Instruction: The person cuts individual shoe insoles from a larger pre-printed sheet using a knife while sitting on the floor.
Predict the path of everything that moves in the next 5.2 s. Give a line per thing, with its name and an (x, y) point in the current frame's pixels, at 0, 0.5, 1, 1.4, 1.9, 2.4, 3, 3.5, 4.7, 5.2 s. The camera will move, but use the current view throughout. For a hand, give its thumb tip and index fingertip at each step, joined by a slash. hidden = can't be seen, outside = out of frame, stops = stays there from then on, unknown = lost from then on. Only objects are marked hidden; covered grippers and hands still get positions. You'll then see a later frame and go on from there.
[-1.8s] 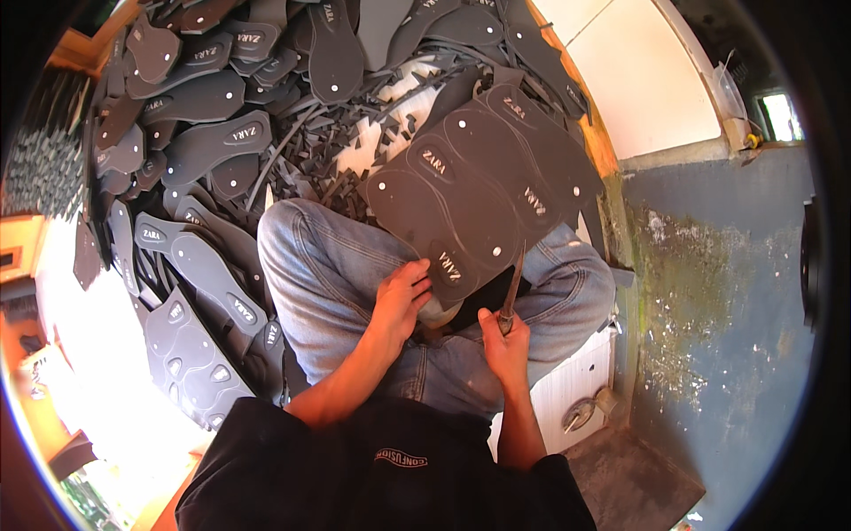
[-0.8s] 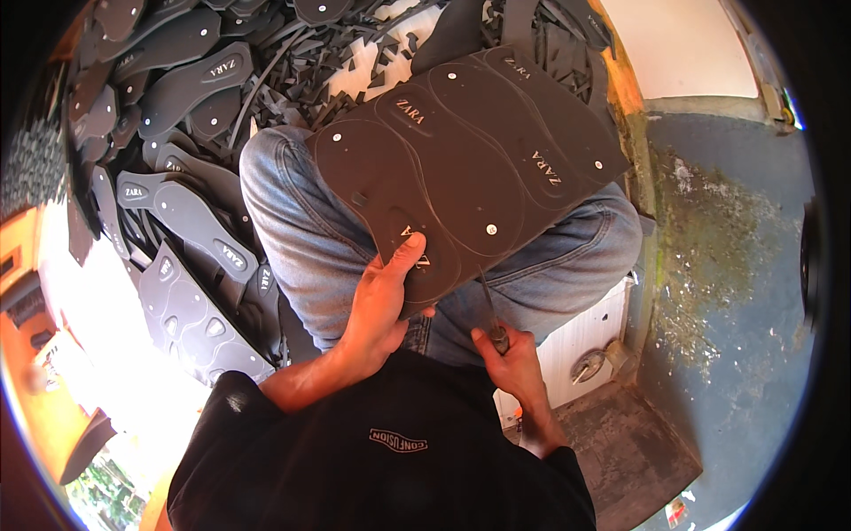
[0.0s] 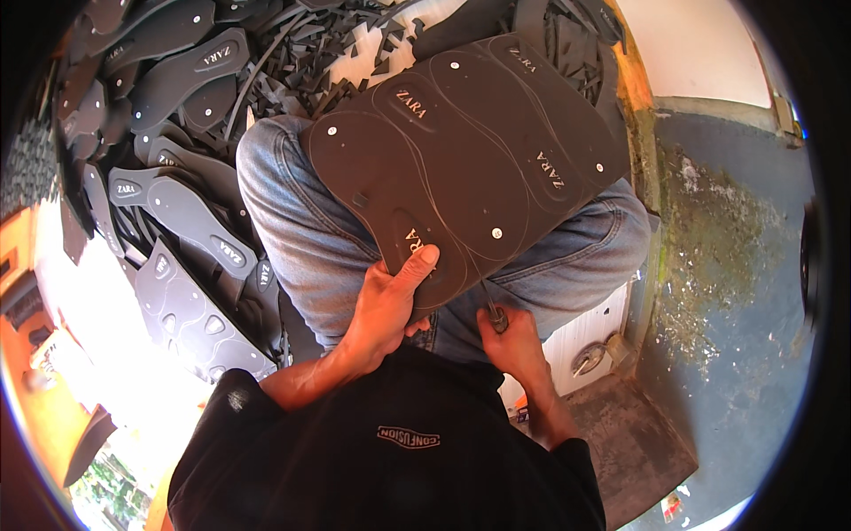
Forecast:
knife with a long pointed blade: (492, 305) (481, 291) hidden hidden hidden hidden hidden hidden (475, 265) (449, 211)
black sheet printed with ZARA insole outlines: (463, 162) (453, 155) (450, 156) (456, 154) (451, 154) (445, 152) (442, 148) (495, 122) (479, 103) (479, 103)
black ZARA insole: hidden hidden hidden hidden hidden hidden hidden (370, 203) (390, 303) (417, 316)
left hand: (430, 245)/(434, 265) (427, 244)/(433, 266) (428, 242)/(433, 266) (441, 237)/(445, 264) (437, 235)/(440, 264) (431, 237)/(438, 272) (428, 236)/(436, 272) (412, 243)/(423, 283) (369, 195)/(393, 213) (420, 231)/(431, 235)
right hand: (483, 313)/(490, 325) (468, 290)/(473, 296) (441, 272)/(445, 252) (427, 254)/(434, 225) (425, 220)/(436, 195) (426, 191)/(437, 169) (436, 167)/(447, 150) (428, 139)/(439, 127) (469, 275)/(496, 294) (450, 207)/(461, 209)

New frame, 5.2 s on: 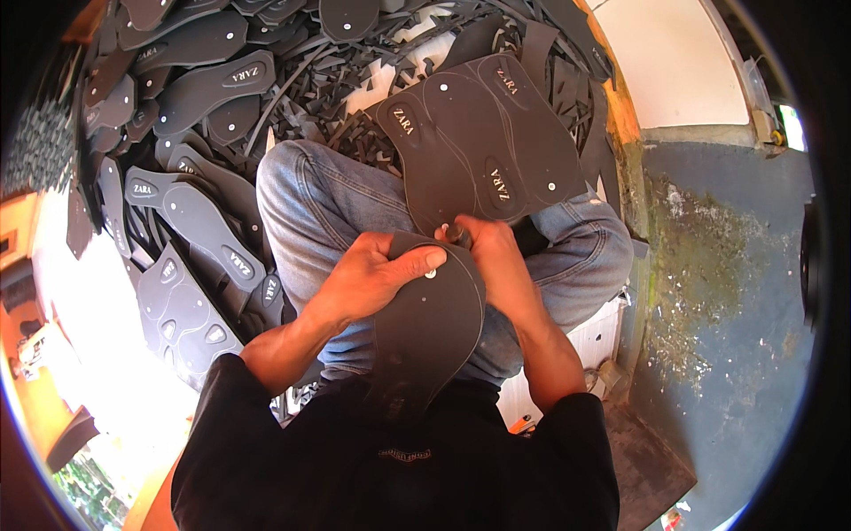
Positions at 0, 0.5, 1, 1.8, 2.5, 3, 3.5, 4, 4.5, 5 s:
knife with a long pointed blade: (453, 234) (612, 204) (524, 282) (504, 237) (468, 286) (504, 181) (559, 255) (513, 300) (524, 250) (518, 246)
black ZARA insole: (423, 325) (429, 168) (437, 211) (407, 232) (388, 312) (414, 315) (415, 197) (417, 225) (411, 224) hidden
left hand: (429, 247)/(437, 253) (459, 228)/(465, 237) (464, 237)/(476, 249) (411, 266)/(420, 260) (400, 219)/(409, 234) (430, 214)/(447, 224) (476, 221)/(484, 226) (472, 262)/(474, 261) (453, 286)/(453, 264) (332, 69)/(338, 70)
right hand: (455, 230)/(463, 233) (528, 208)/(529, 224) (513, 295)/(521, 318) (468, 278)/(465, 289) (454, 290)/(475, 310) (478, 222)/(478, 240) (522, 260)/(520, 286) (504, 313)/(510, 329) (497, 274)/(503, 290) (500, 272)/(509, 289)

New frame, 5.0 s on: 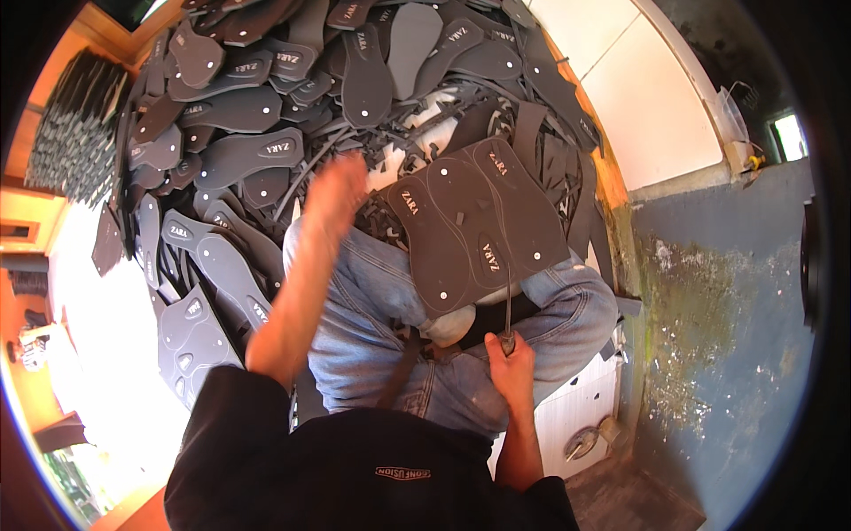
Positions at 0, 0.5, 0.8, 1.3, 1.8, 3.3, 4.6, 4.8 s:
knife with a long pointed blade: (508, 312) (532, 315) (552, 332) (509, 366) (497, 394) hidden hidden hidden
black sheet printed with ZARA insole outlines: (475, 223) (493, 222) (485, 218) (457, 270) (469, 285) (446, 277) (433, 294) (433, 295)
left hand: (350, 155)/(356, 155) (470, 285)/(471, 279) (447, 261)/(449, 255) (426, 313)/(433, 318) (438, 331)/(445, 338) (427, 341)/(430, 333) (410, 359)/(416, 347) (408, 361)/(415, 348)
right hand: (491, 335)/(501, 351) (502, 334)/(504, 351) (515, 336)/(512, 351) (486, 386)/(496, 401) (481, 408)/(489, 423) (457, 364)/(461, 362) (435, 322)/(441, 302) (426, 313)/(433, 295)

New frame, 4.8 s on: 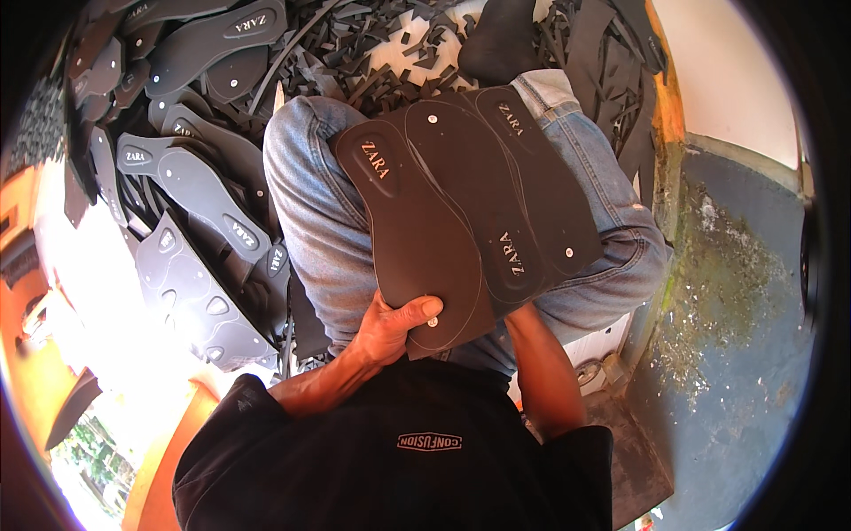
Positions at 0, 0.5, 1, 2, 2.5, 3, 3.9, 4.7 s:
knife with a long pointed blade: hidden hidden hidden (523, 267) (483, 276) (540, 159) (556, 274) (500, 270)
black sheet printed with ZARA insole outlines: (471, 212) (494, 200) (514, 186) (471, 182) stops
black ZARA insole: hidden hidden (419, 239) (319, 235) (391, 306) (408, 311) (474, 192) (412, 270)
left hand: (435, 301)/(442, 280) (438, 297)/(443, 285) (436, 299)/(443, 275) (237, 171)/(257, 157) (408, 214)/(418, 219) (441, 217)/(447, 220) (519, 229)/(521, 235) (360, 174)/(376, 178)
right hand: (454, 230)/(464, 207) (427, 212)/(441, 196) (428, 187)/(441, 178) (471, 293)/(478, 310) (477, 286)/(491, 301) (486, 215)/(491, 235) (543, 288)/(546, 309) (467, 310)/(479, 321)

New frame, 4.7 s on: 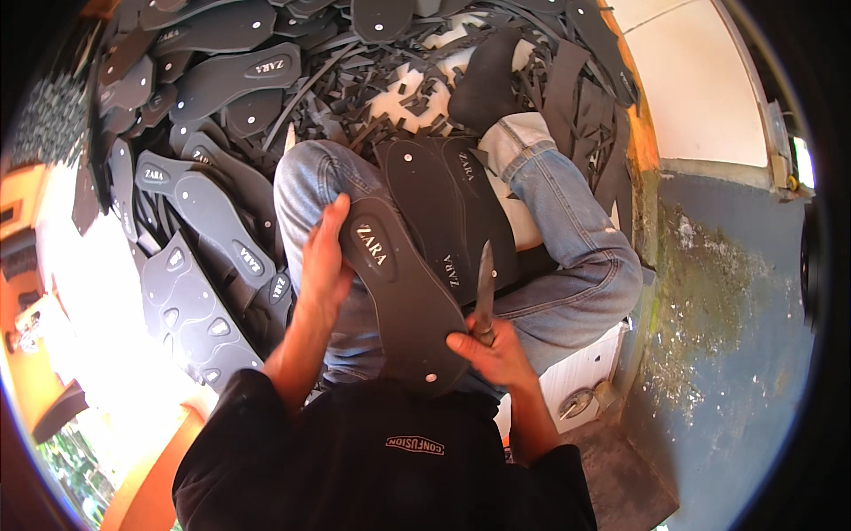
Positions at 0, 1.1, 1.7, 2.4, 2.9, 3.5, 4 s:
knife with a long pointed blade: (484, 295) (528, 214) (551, 291) (511, 272) (549, 258) (528, 241) (532, 321)
black sheet printed with ZARA insole outlines: (449, 212) (449, 212) (449, 212) (449, 212) (449, 212) (468, 214) (455, 225)
black ZARA insole: (404, 295) (428, 329) (453, 213) (434, 220) (356, 18) hidden hidden
left hand: (360, 209)/(373, 214) (456, 270)/(462, 272) (478, 246)/(491, 260) (459, 261)/(468, 275) (391, 100)/(386, 101) (439, 184)/(407, 156) (438, 271)/(443, 275)
right hand: (455, 331)/(466, 343) (490, 255)/(490, 272) (519, 297)/(518, 320) (500, 297)/(505, 310) (518, 280)/(521, 296) (510, 262)/(512, 274) (504, 338)/(514, 357)

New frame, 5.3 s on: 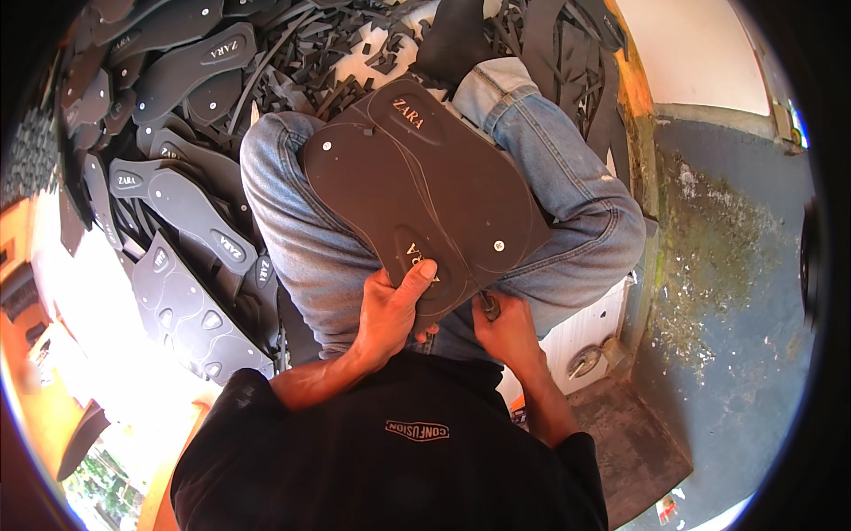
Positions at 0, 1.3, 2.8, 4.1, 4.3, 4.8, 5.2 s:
knife with a long pointed blade: (487, 301) hidden (472, 267) (562, 157) (515, 172) (452, 125) (440, 109)
black sheet printed with ZARA insole outlines: (425, 199) (444, 188) (403, 81) stops
black ZARA insole: hidden (382, 226) (371, 292) (368, 216) (349, 153) (359, 143) (338, 127)
left hand: (429, 261)/(433, 276) (418, 269)/(429, 291) (362, 210)/(375, 215) (417, 226)/(437, 213) (448, 256)/(450, 220) (401, 185)/(402, 177) (414, 162)/(420, 164)
right hand: (477, 304)/(485, 308) (424, 211)/(436, 188) (450, 265)/(472, 279) (492, 195)/(488, 203) (482, 199)/(475, 213) (426, 141)/(450, 143) (420, 143)/(432, 141)

